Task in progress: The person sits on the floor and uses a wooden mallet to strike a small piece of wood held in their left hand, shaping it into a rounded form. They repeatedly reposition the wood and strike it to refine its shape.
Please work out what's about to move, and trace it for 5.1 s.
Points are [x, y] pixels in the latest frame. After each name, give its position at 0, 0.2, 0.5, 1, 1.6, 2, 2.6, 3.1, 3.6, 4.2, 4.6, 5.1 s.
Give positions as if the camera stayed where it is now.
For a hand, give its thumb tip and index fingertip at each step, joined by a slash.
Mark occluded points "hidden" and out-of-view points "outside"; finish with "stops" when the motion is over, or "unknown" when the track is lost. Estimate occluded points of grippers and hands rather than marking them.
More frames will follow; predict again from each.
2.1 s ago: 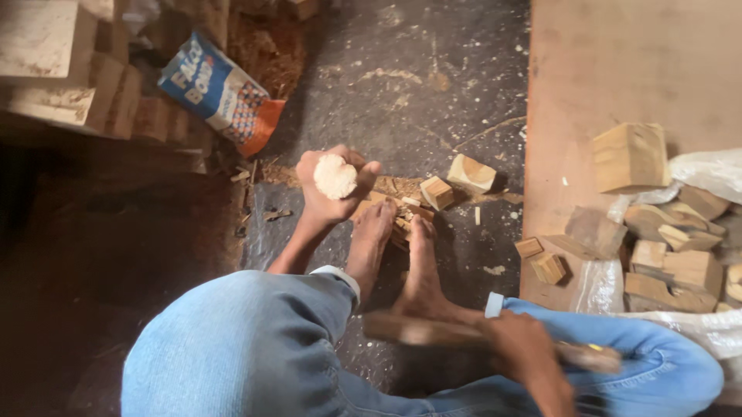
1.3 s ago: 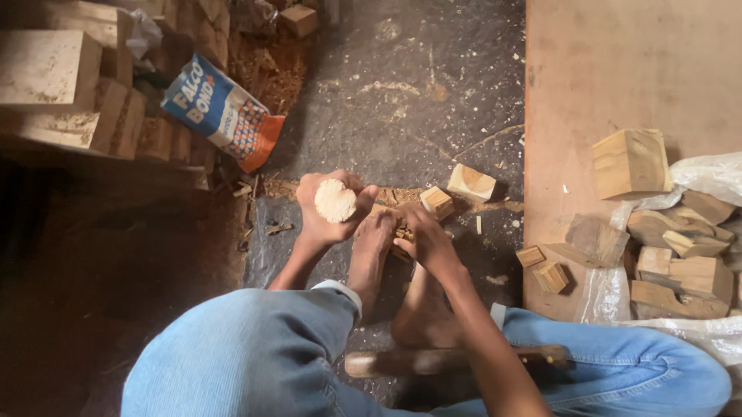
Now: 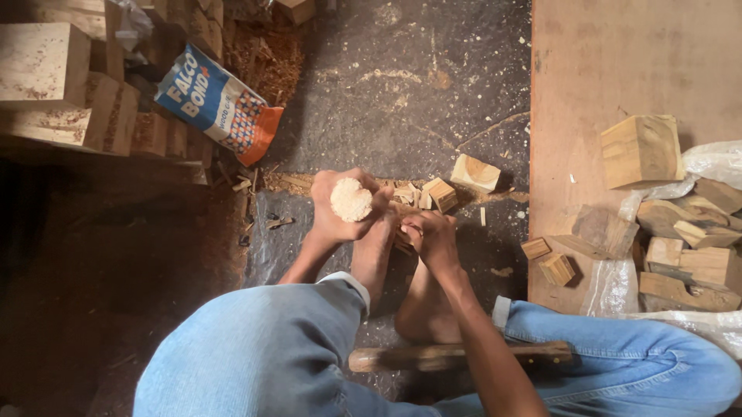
chisel with pale wooden handle: [351, 199] [354, 200] [355, 201] [353, 201] [379, 203] [405, 222] [382, 204] [379, 201] [373, 190] [362, 193] stops
pale wood sliver: hidden hidden hidden [413, 218] [420, 223] [436, 224] [470, 223] hidden hidden [501, 267] stops
left hand: [387, 189]/[370, 199] [391, 191]/[373, 200] [390, 190]/[372, 199] [387, 191]/[370, 201] [410, 209]/[402, 198] [428, 236]/[432, 215] [405, 218]/[407, 198] [414, 213]/[407, 207] [412, 198]/[400, 195] [402, 198]/[388, 197] [399, 200]/[384, 202] [400, 201]/[383, 202]
right hand: [405, 228]/[406, 222] [407, 230]/[411, 224] [413, 230]/[419, 229] [419, 219]/[421, 212] [432, 227]/[435, 219] [449, 231]/[453, 217] [483, 225]/[483, 214] [468, 239]/[474, 227] [453, 219]/[467, 200] [403, 220]/[400, 208] [405, 215]/[399, 211] [418, 195]/[452, 161]

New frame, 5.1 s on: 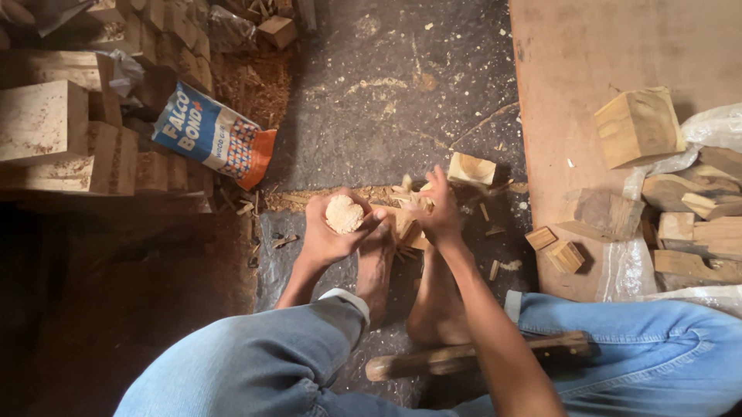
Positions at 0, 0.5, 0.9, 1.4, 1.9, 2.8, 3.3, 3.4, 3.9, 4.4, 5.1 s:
chisel with pale wooden handle: [344, 214] [344, 215] [342, 215] [345, 217] [345, 216] [344, 217] [346, 220] [343, 221] [342, 222] [329, 221] [339, 223]
small brown wood block: [540, 237] [540, 237] [540, 237] [540, 237] [540, 237] [540, 237] [540, 237] [540, 237] [540, 237] [540, 237] [514, 224]
pale wood sliver: [494, 270] [494, 270] [494, 270] [494, 270] [494, 270] [490, 267] [472, 193] stops
left hand: [382, 214]/[366, 217] [382, 217]/[365, 220] [380, 216]/[363, 218] [381, 219]/[364, 220] [380, 216]/[365, 219] [378, 218]/[361, 222] [376, 220]/[359, 222] [376, 220]/[358, 223] [369, 223]/[354, 222] [365, 216]/[349, 222] [367, 226]/[354, 226]
right hand: [409, 204]/[439, 165] [406, 265]/[414, 264] [416, 226]/[416, 214] [404, 264]/[410, 253] [402, 273]/[402, 270] [480, 276]/[510, 257] [414, 258]/[410, 258] [399, 285]/[400, 283] [410, 237]/[413, 228] [427, 227]/[416, 217] [502, 223]/[507, 214]

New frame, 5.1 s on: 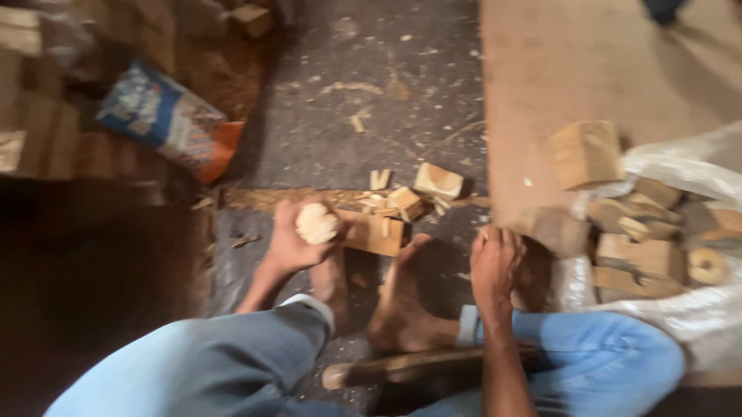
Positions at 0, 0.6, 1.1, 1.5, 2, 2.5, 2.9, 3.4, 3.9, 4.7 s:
wooden mallet: [429, 365] [429, 365] [429, 365] [429, 365] [461, 377] [442, 278] [469, 271] [540, 239] [498, 228] [520, 233]
chisel with pale wooden handle: [317, 224] [316, 224] [318, 219] [316, 169] [342, 179] [343, 201] [323, 200] [327, 205] [334, 205] [334, 210]
small brown wood block: [485, 235] [368, 225] [372, 225] [374, 225] hidden hidden hidden hidden hidden hidden
left hand: [344, 228]/[330, 228] [347, 226]/[330, 227] [351, 219]/[336, 224] [360, 165]/[350, 176] [381, 182]/[367, 194] [385, 199]/[374, 202] [363, 193]/[353, 204] [364, 197]/[356, 208] [371, 198]/[361, 209] [372, 204]/[360, 211]
right hand: [473, 235]/[478, 227] [377, 231]/[375, 220] [376, 228]/[374, 218] [400, 322]/[403, 306] [445, 381]/[435, 349] [441, 311]/[479, 281] [456, 319]/[494, 284] [494, 293]/[530, 272] [459, 299]/[498, 274] [477, 295]/[512, 285]

